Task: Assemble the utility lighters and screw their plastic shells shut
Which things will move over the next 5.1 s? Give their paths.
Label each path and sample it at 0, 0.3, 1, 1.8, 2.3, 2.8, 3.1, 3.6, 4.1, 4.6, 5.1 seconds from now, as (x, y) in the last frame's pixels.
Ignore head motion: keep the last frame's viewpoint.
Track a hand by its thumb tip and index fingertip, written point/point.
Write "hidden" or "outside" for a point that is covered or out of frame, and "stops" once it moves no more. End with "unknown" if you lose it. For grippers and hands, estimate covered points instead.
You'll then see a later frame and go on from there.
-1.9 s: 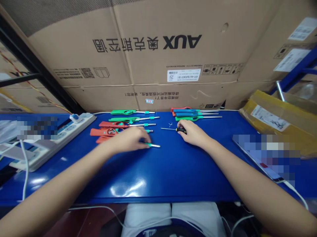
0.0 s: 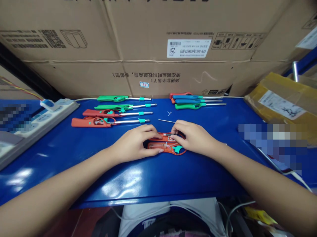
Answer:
red lighter shell half: (164, 138) (164, 137) (165, 136) (163, 135) (166, 134) (167, 125) (165, 156) (167, 154) stops
red lighter shell half: (166, 148) (166, 148) (166, 147) (165, 147) (170, 145) (167, 138) (165, 136) (167, 136) (166, 134) (165, 130) (164, 130)
teal plastic trigger: (178, 149) (178, 150) (178, 150) (179, 150) (181, 147) (177, 139) (174, 137) (175, 136) (174, 130) (170, 137) (170, 137)
clear gas reservoir: (158, 145) (159, 145) (160, 146) (155, 144) (161, 143) (158, 136) (156, 135) (156, 135) (163, 145) stops
metal nozzle tube with wires: hidden hidden hidden hidden hidden (192, 137) (191, 155) (196, 152) (196, 152) (196, 152) (192, 153)
left hand: (161, 150)/(162, 140) (160, 150)/(163, 141) (162, 148)/(160, 146) (154, 144)/(154, 142) (162, 148)/(164, 140) (158, 143)/(161, 134) (158, 141)/(160, 135) (158, 138)/(159, 135) (160, 143)/(162, 139) (157, 139)/(159, 138) (157, 162)/(156, 154)
right hand: (173, 136)/(174, 136) (174, 135)/(176, 136) (173, 147)/(175, 148) (176, 146)/(179, 150) (176, 134)/(170, 129) (176, 123)/(177, 124) (173, 147)/(176, 149) (175, 136)/(175, 134) (177, 134)/(175, 132) (185, 139)/(180, 139) (197, 152)/(194, 152)

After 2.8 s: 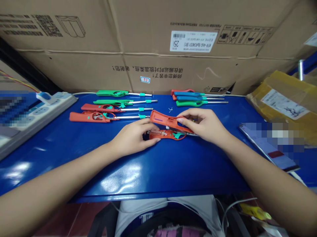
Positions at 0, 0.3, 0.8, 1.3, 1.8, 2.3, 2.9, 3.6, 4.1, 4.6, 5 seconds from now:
red lighter shell half: (168, 121) (166, 152) (167, 151) (167, 151) (167, 151) (167, 149) (164, 146) (163, 146) (162, 146) stops
red lighter shell half: (167, 135) (166, 133) (167, 133) (167, 131) (165, 127) stops
teal plastic trigger: (177, 136) (174, 134) (176, 133) (175, 126) (171, 134) stops
clear gas reservoir: (158, 132) (157, 132) (156, 131) (163, 141) (162, 142) (162, 142) (161, 138) stops
metal nozzle tube with wires: (193, 134) (192, 152) (196, 150) (196, 150) (196, 150) (193, 151) (197, 143) (193, 144) stops
left hand: (158, 139)/(162, 131) (158, 137)/(160, 131) (158, 135)/(159, 132) (160, 140)/(162, 135) (158, 136)/(159, 135) (157, 158)/(156, 150) (152, 152)/(154, 145) (152, 152)/(154, 145) (151, 152)/(153, 144) (151, 153)/(151, 145) (152, 152)/(155, 143)
right hand: (177, 120)/(177, 121) (173, 144)/(176, 146) (176, 133)/(176, 131) (177, 131)/(175, 129) (185, 136)/(181, 136) (197, 150)/(194, 149) (196, 145)/(192, 145) (195, 146)/(192, 147) (192, 141)/(188, 142) (190, 145)/(190, 143) (191, 145)/(192, 143)

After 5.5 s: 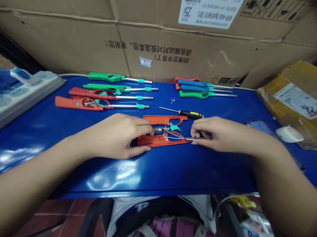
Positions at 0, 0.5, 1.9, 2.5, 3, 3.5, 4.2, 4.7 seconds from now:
red lighter shell half: (160, 140) (160, 140) (165, 139) (168, 139) (165, 139) stops
teal plastic trigger: (174, 127) (174, 127) (182, 132) (185, 123) (184, 127) (180, 129) stops
metal nozzle tube with wires: (195, 139) (194, 140) (196, 142) (196, 142) (196, 142) (195, 141) (189, 141) (187, 141)
left hand: (149, 146)/(152, 137) (149, 147)/(152, 137) (161, 142)/(168, 137) (162, 138)/(168, 136) (162, 140)/(169, 136) (161, 138)/(167, 134) (162, 134)/(165, 129) (161, 139)/(164, 136)
right hand: (195, 142)/(197, 140) (196, 140)/(195, 143) (188, 134)/(178, 132) (186, 125)/(183, 123) (183, 132)/(180, 127) (183, 145)/(181, 143) (181, 144)/(177, 140) (183, 145)/(181, 146)

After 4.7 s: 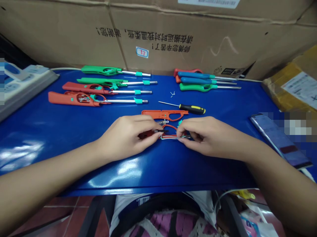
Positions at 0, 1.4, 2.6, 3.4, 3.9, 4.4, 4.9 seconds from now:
teal plastic trigger: (180, 122) (180, 122) (180, 122) (182, 123) (170, 131) stops
metal nozzle tube with wires: (188, 136) (190, 132) (197, 131) (195, 137) stops
right hand: (183, 140)/(181, 142) (189, 137)/(182, 133) (194, 134)/(193, 138) (190, 125)/(188, 122) (181, 133)/(181, 135) (180, 135)/(181, 137) (179, 134)/(180, 137)

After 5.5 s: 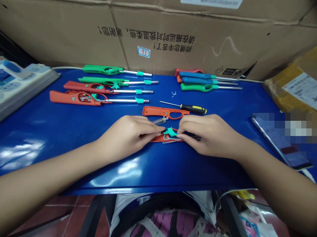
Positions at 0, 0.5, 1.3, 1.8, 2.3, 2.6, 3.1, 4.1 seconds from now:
teal plastic trigger: (171, 132) (172, 134) (172, 137) (171, 139) (172, 138) (172, 136) stops
metal nozzle tube with wires: (197, 138) (197, 138) (197, 138) (197, 138) (195, 137) (194, 136) (192, 135) (190, 134)
left hand: (160, 134)/(167, 133) (161, 137)/(165, 138) (162, 139)/(163, 140) (162, 140)/(163, 141) (162, 147)/(164, 139) (163, 143)/(166, 135) (164, 142)/(173, 131) (156, 140)/(171, 132)
right hand: (182, 134)/(182, 137) (182, 136)/(183, 140) (182, 142)/(186, 145) (180, 143)/(184, 146) (178, 142)/(186, 139) (178, 139)/(183, 138) (177, 136)/(179, 138) (192, 133)/(195, 138)

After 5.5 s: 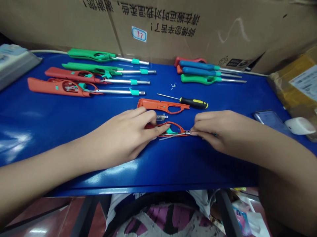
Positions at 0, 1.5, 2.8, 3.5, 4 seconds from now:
metal nozzle tube with wires: (190, 132) (198, 130) hidden (193, 133) (189, 135)
left hand: (154, 136)/(170, 128) (154, 136)/(171, 128) (153, 136)/(166, 133) (148, 136)/(169, 133) (150, 135)/(169, 131)
right hand: (196, 130)/(199, 140) (187, 132)/(187, 133) (177, 137)/(174, 139) (181, 134)/(178, 135) (179, 135)/(177, 136)

